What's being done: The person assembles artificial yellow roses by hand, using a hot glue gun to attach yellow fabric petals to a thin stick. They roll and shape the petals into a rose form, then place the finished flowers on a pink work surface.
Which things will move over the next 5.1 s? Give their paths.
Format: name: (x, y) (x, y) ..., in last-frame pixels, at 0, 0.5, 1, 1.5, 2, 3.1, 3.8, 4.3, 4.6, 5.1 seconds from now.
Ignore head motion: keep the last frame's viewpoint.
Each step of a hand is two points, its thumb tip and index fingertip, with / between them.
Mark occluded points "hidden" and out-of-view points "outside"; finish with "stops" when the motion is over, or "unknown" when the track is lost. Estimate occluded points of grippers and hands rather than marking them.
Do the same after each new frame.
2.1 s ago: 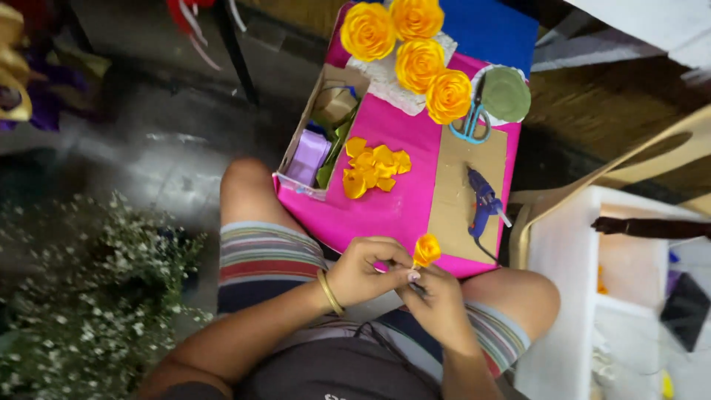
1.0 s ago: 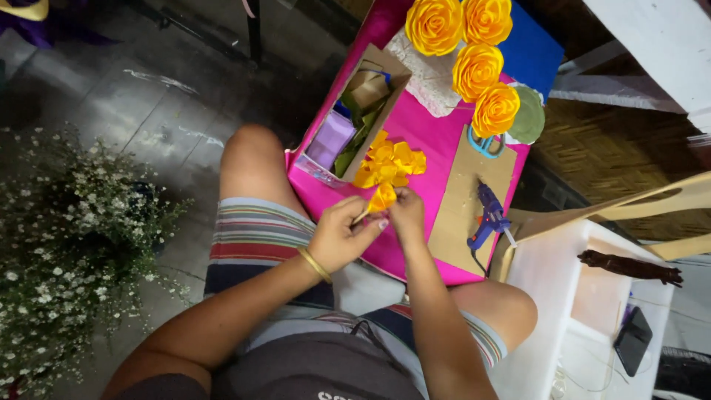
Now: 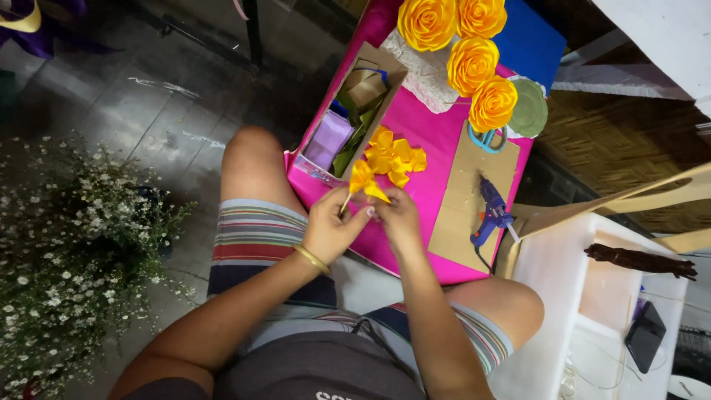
yellow fabric rose on a thin stick: (360, 176) (424, 209) (412, 195) (411, 194) (410, 187) (413, 191) (415, 195) (414, 196) (416, 199) (430, 221)
yellow fabric petal: (375, 192) (408, 240) (420, 227) (423, 227) (426, 220) (425, 223) (425, 225) (427, 230) (425, 235) (432, 260)
blue hot glue gun: (492, 208) (492, 208) (492, 208) (502, 210) (473, 281) (479, 279) (488, 277) (494, 267) (513, 210) (495, 215)
left hand: (373, 209)/(366, 200) (409, 236)/(411, 230) (410, 231)/(408, 225) (412, 228)/(411, 222) (410, 225)/(413, 222) (411, 227)/(413, 228) (411, 230)/(415, 229) (412, 232)/(415, 227) (412, 234)/(412, 231) (420, 255)/(421, 251)
right hand: (371, 201)/(379, 193) (410, 244)/(414, 236) (471, 238)/(472, 245) (487, 214)/(490, 219) (459, 288)/(465, 282) (464, 287)/(471, 284) (474, 286)/(483, 279) (478, 271)/(489, 265) (502, 219)/(499, 219) (476, 249)/(479, 248)

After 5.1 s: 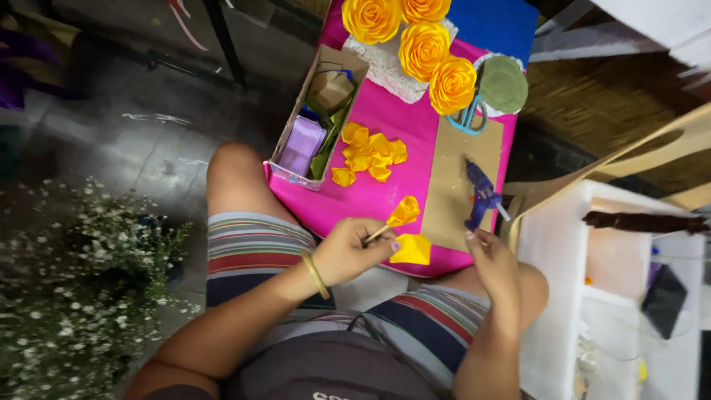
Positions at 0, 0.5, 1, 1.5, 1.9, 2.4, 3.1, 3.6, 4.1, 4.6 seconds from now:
yellow fabric rose on a thin stick: (404, 211) (411, 224) (431, 216) (432, 225) (432, 227) (427, 223) (448, 233) (456, 234) (462, 236) (464, 244)
yellow fabric petal: (411, 249) (431, 257) (462, 236) (468, 238) (471, 241) (458, 235) (460, 243) (465, 249) (468, 251) hidden
left hand: (398, 245)/(399, 242) (393, 243)/(406, 229) (406, 237)/(416, 218) (412, 249)/(422, 221) (409, 252)/(422, 231) (403, 250)/(415, 229) (420, 249)/(434, 231) (428, 249)/(440, 238) (433, 253)/(447, 241) (429, 265)/(451, 255)
right hand: (465, 233)/(470, 232) (445, 261)/(432, 268) (479, 242)/(458, 249) (478, 242)/(454, 242) (480, 245)/(452, 236) (463, 248)/(445, 251) (458, 258)/(442, 249) (463, 265)/(444, 257) (461, 262)/(449, 255) (463, 263)/(448, 249)

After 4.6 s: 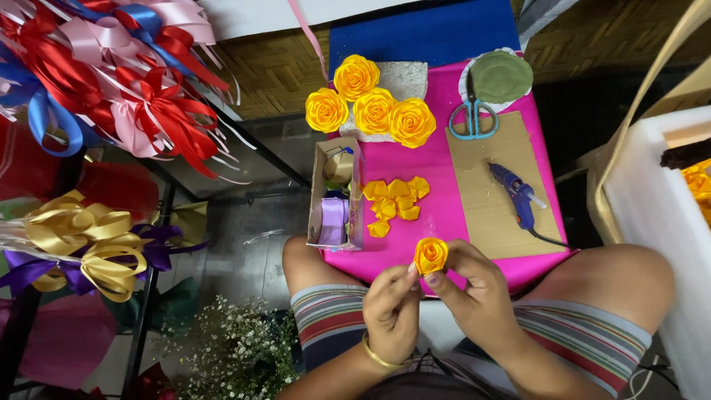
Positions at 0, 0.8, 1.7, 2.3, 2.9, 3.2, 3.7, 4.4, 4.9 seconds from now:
yellow fabric rose on a thin stick: (431, 256) (437, 264) (446, 272) stops
left hand: (414, 285)/(417, 270) (422, 293)/(421, 277) (428, 296)/(426, 292) stops
right hand: (426, 275)/(421, 266) (422, 287)/(425, 280) (431, 290)/(437, 292) (434, 290)/(438, 291) stops

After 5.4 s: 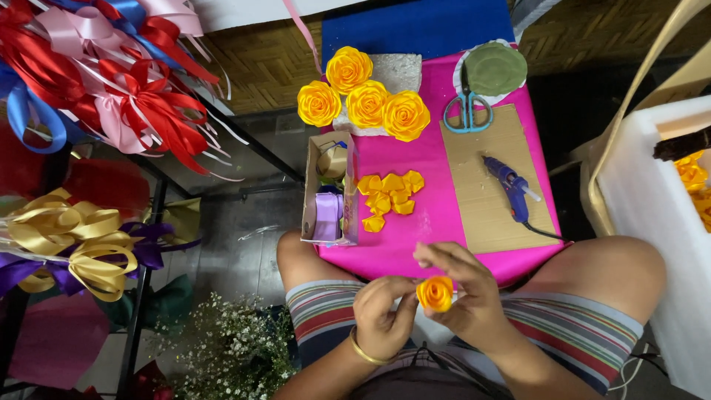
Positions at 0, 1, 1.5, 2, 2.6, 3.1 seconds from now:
yellow fabric rose on a thin stick: (434, 293) (437, 286) (416, 265) (433, 294) (469, 291) (428, 289)
left hand: (418, 291)/(419, 289) (413, 288)/(419, 289) (415, 286)/(414, 279) (395, 315)/(402, 293) (391, 294)/(415, 272) (351, 264)/(398, 278)
right hand: (429, 306)/(422, 257) (420, 291)/(426, 283) (418, 304)/(424, 292) (439, 303)/(433, 293) (450, 299)/(446, 282) (452, 293)/(451, 288)

